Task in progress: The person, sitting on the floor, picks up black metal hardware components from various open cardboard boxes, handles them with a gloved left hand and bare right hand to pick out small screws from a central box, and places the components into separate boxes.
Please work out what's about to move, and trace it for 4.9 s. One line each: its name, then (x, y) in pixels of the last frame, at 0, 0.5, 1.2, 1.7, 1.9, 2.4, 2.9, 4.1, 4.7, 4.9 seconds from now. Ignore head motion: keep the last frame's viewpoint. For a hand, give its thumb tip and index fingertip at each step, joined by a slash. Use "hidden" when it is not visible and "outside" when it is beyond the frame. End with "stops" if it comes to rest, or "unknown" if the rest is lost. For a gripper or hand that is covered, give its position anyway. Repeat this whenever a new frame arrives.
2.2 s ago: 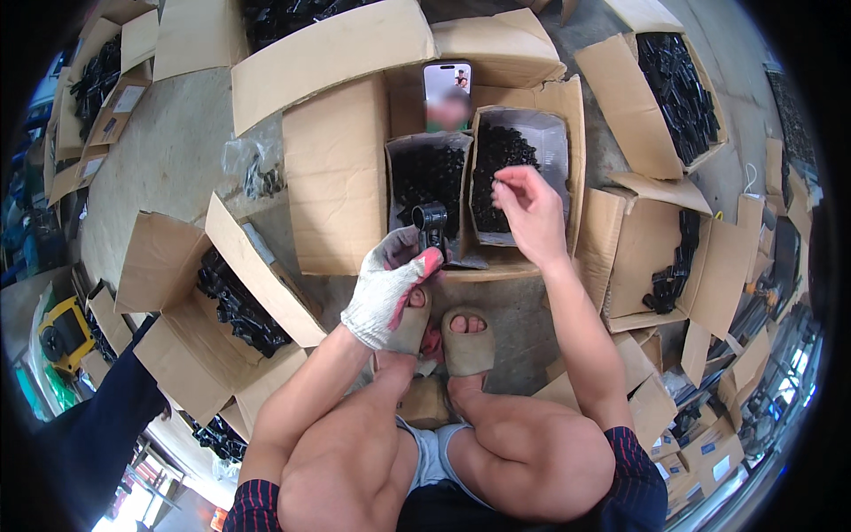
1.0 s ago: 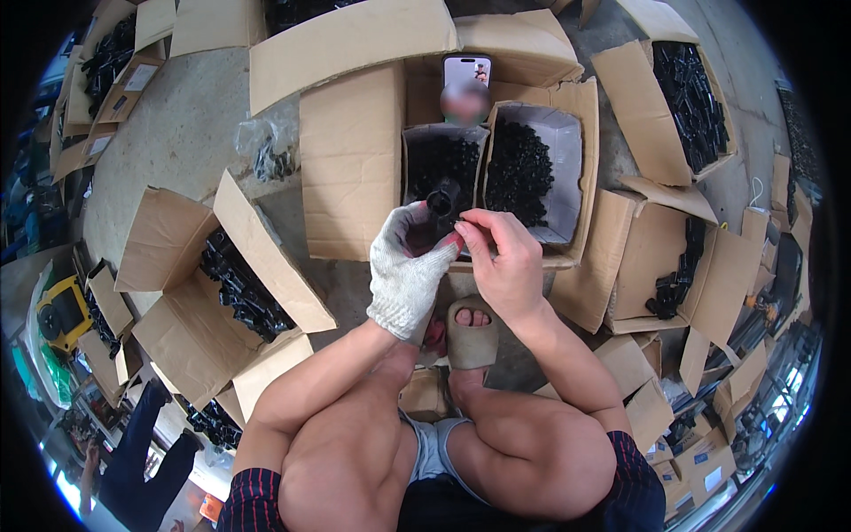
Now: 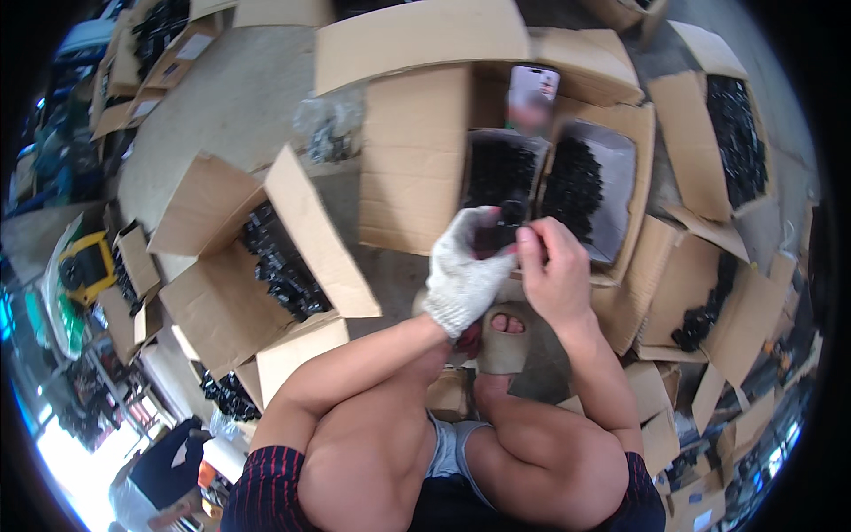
black metal pipe clamp: (503, 223) (465, 204) (247, 246) hidden hidden hidden hidden hidden hidden hidden
black metal pipe clamp: hidden hidden (710, 299) (719, 298) (678, 245) (519, 255) (507, 243) (505, 260) (459, 229) (451, 232)
left hand: (517, 245)/(495, 212) (443, 236)/(436, 215) (235, 246)/(245, 242) (239, 210)/(209, 197) (458, 257)/(442, 180) (509, 283)/(510, 249) (508, 271)/(502, 220) (500, 297)/(509, 230) (468, 254)/(446, 196) (461, 250)/(437, 195)
right hand: (523, 232)/(531, 235) (581, 239)/(562, 236) (703, 303)/(715, 299) (719, 300)/(727, 300) (678, 255)/(691, 237) (532, 261)/(524, 236) (517, 253)/(523, 225) (517, 272)/(530, 243) (509, 187)/(510, 172) (487, 172)/(487, 164)

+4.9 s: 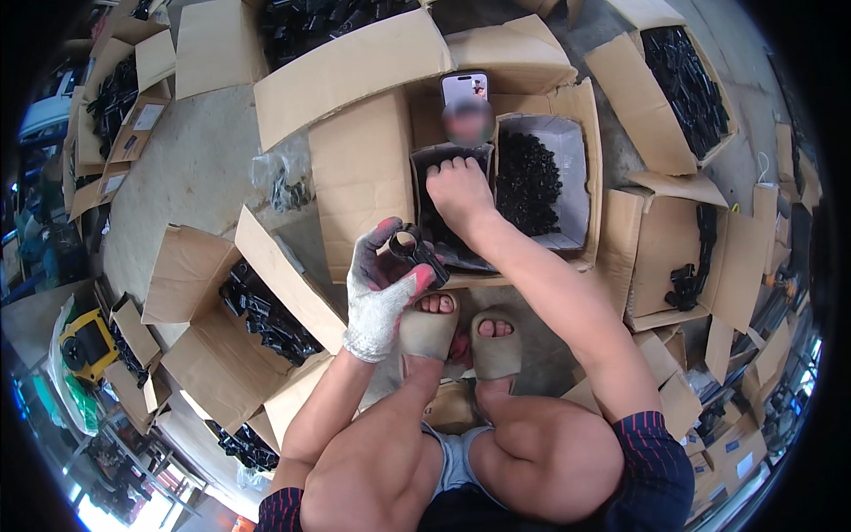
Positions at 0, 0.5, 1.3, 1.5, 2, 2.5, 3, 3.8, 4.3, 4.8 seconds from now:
black metal pipe clamp: (418, 255) (421, 249) (452, 250) (455, 253) (461, 256) (459, 249) (465, 244) stops
small black screw: hidden (445, 219) (473, 252) (476, 253) (484, 258) hidden hidden hidden hidden hidden
left hand: (429, 270)/(398, 222) (433, 273)/(397, 221) (467, 294)/(426, 229) (471, 298)/(433, 231) (466, 297)/(443, 235) (466, 276)/(447, 218) (457, 258)/(459, 240) (459, 268)/(451, 247) (458, 268)/(451, 250) (468, 267)/(452, 252)
right hand: (447, 186)/(445, 179) (452, 223)/(450, 214) (475, 264)/(483, 260) (480, 269)/(488, 264) (486, 273)/(493, 266) (467, 270)/(471, 246) (481, 249)/(473, 241) (542, 198)/(545, 193) (533, 206)/(542, 203) (494, 250)/(491, 238)

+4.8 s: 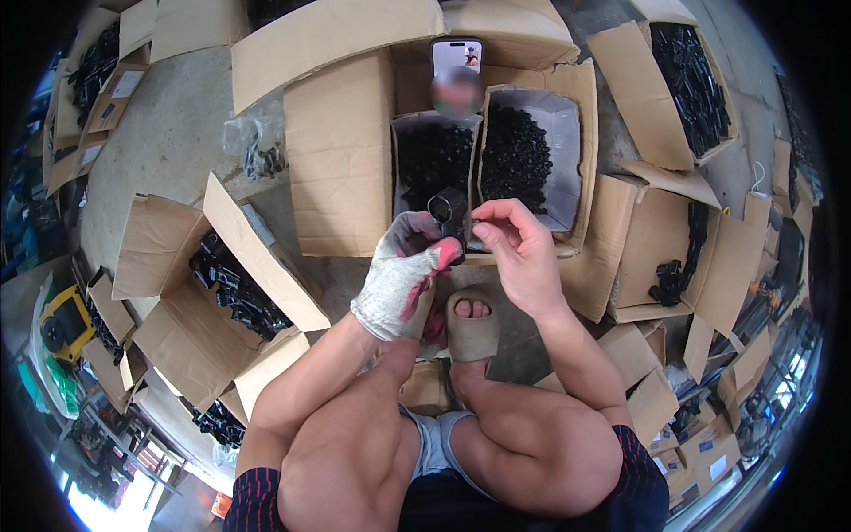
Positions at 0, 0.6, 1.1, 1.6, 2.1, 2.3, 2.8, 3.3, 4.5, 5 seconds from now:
right hand: (478, 227)/(475, 214) (468, 232)/(472, 219) (466, 230)/(467, 219) (467, 231)/(468, 218) (466, 229)/(471, 221) (466, 230)/(473, 221) (469, 223)/(472, 228) (473, 225)/(475, 233) (474, 225)/(473, 252) (473, 231)/(478, 244)

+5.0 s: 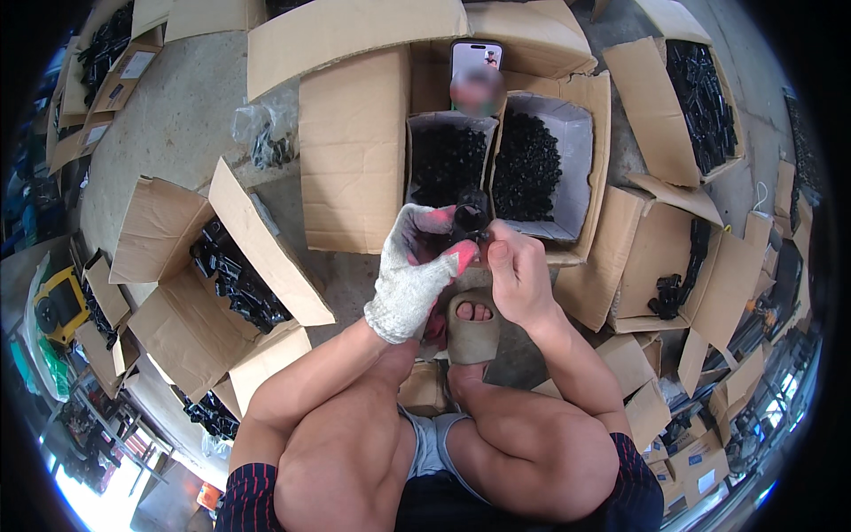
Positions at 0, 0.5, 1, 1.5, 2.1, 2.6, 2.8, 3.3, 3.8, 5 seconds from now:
black metal pipe clamp: (469, 221) (465, 217) (438, 228) (280, 201) (214, 265) hidden hidden hidden hidden hidden
black metal pipe clamp: hidden hidden hidden hidden (670, 306) (520, 238) (473, 224) (466, 202) (461, 215) (462, 221)
left hand: (469, 248)/(444, 221) (466, 246)/(445, 220) (456, 248)/(436, 225) (288, 230)/(279, 203) (228, 264)/(205, 259) (506, 282)/(491, 188) (467, 236)/(440, 174) (455, 219)/(428, 170) (464, 230)/(442, 183) (461, 230)/(448, 188)
right hand: (486, 234)/(488, 248) (481, 232)/(487, 237) (474, 241)/(480, 249) (625, 242)/(614, 243) (674, 301)/(680, 295) (555, 232)/(545, 221) (491, 222)/(484, 223) (497, 219)/(505, 217) (485, 247)/(486, 224) (492, 252)/(488, 228)

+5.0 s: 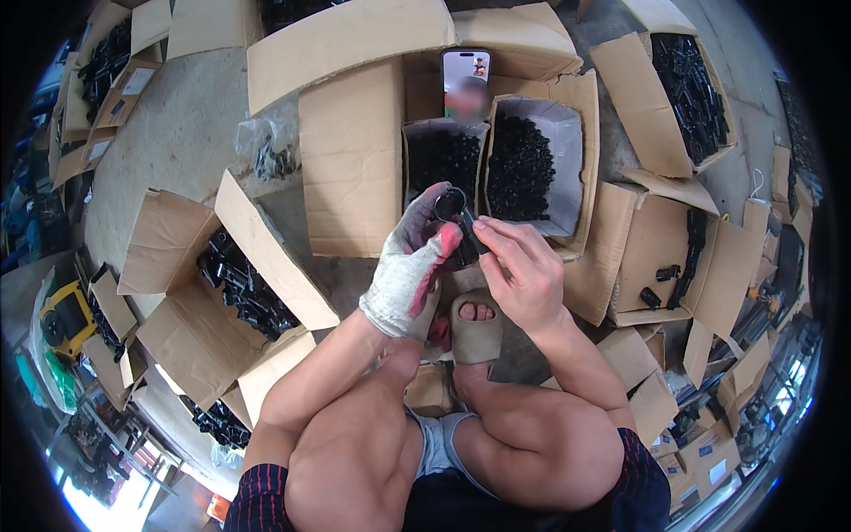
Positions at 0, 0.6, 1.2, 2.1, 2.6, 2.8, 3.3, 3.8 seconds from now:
black metal pipe clamp: (457, 222) (459, 223) (457, 222) (382, 206) (386, 210) (398, 213) (430, 230) (450, 233)
small black screw: hidden hidden hidden hidden hidden (426, 194) (449, 227) (472, 234)
left hand: (456, 231)/(443, 192) (467, 233)/(447, 194) (466, 233)/(446, 194) (374, 211)/(352, 174) (383, 221)/(359, 178) (395, 226)/(370, 175) (437, 258)/(411, 197) (460, 273)/(443, 214)
right hand: (488, 250)/(482, 227) (488, 249)/(485, 224) (489, 249)/(481, 228) (445, 160)/(442, 155) (442, 163)/(442, 160) (442, 196)/(443, 185) (454, 234)/(454, 224) (477, 240)/(485, 230)

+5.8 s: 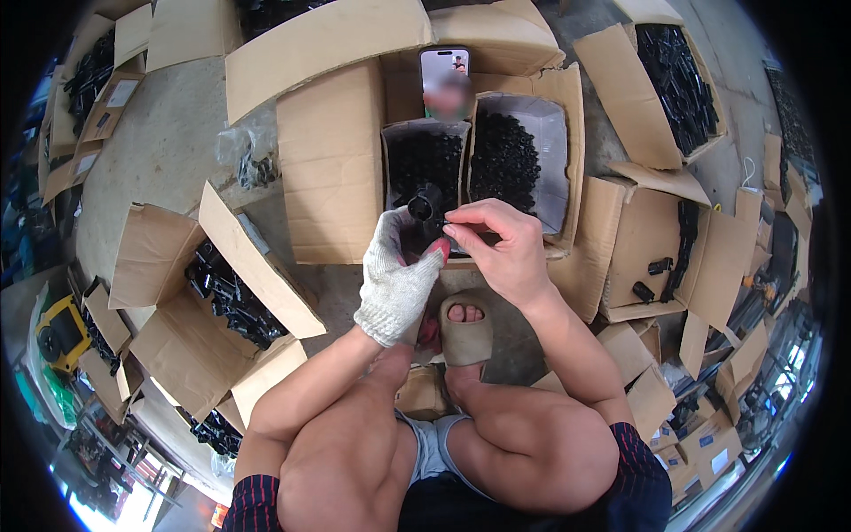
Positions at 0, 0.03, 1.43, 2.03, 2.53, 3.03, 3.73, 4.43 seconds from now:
black metal pipe clamp: (427, 215) (426, 216) (433, 224) (440, 230) (422, 239) (429, 275) (248, 341) hidden
black metal pipe clamp: hidden hidden hidden hidden hidden (689, 286) (676, 274) (697, 306)
left hand: (443, 242)/(423, 222) (442, 241)/(422, 221) (447, 247)/(426, 220) (450, 258)/(430, 231) (441, 266)/(429, 249) (439, 306)/(434, 278) (229, 330)/(235, 326) (218, 348)/(191, 322)
right hand: (453, 229)/(455, 218) (453, 229)/(454, 218) (448, 227)/(462, 226) (448, 246)/(469, 240) (451, 256)/(469, 248) (617, 227)/(607, 235) (661, 282)/(670, 279) (679, 280)/(677, 264)

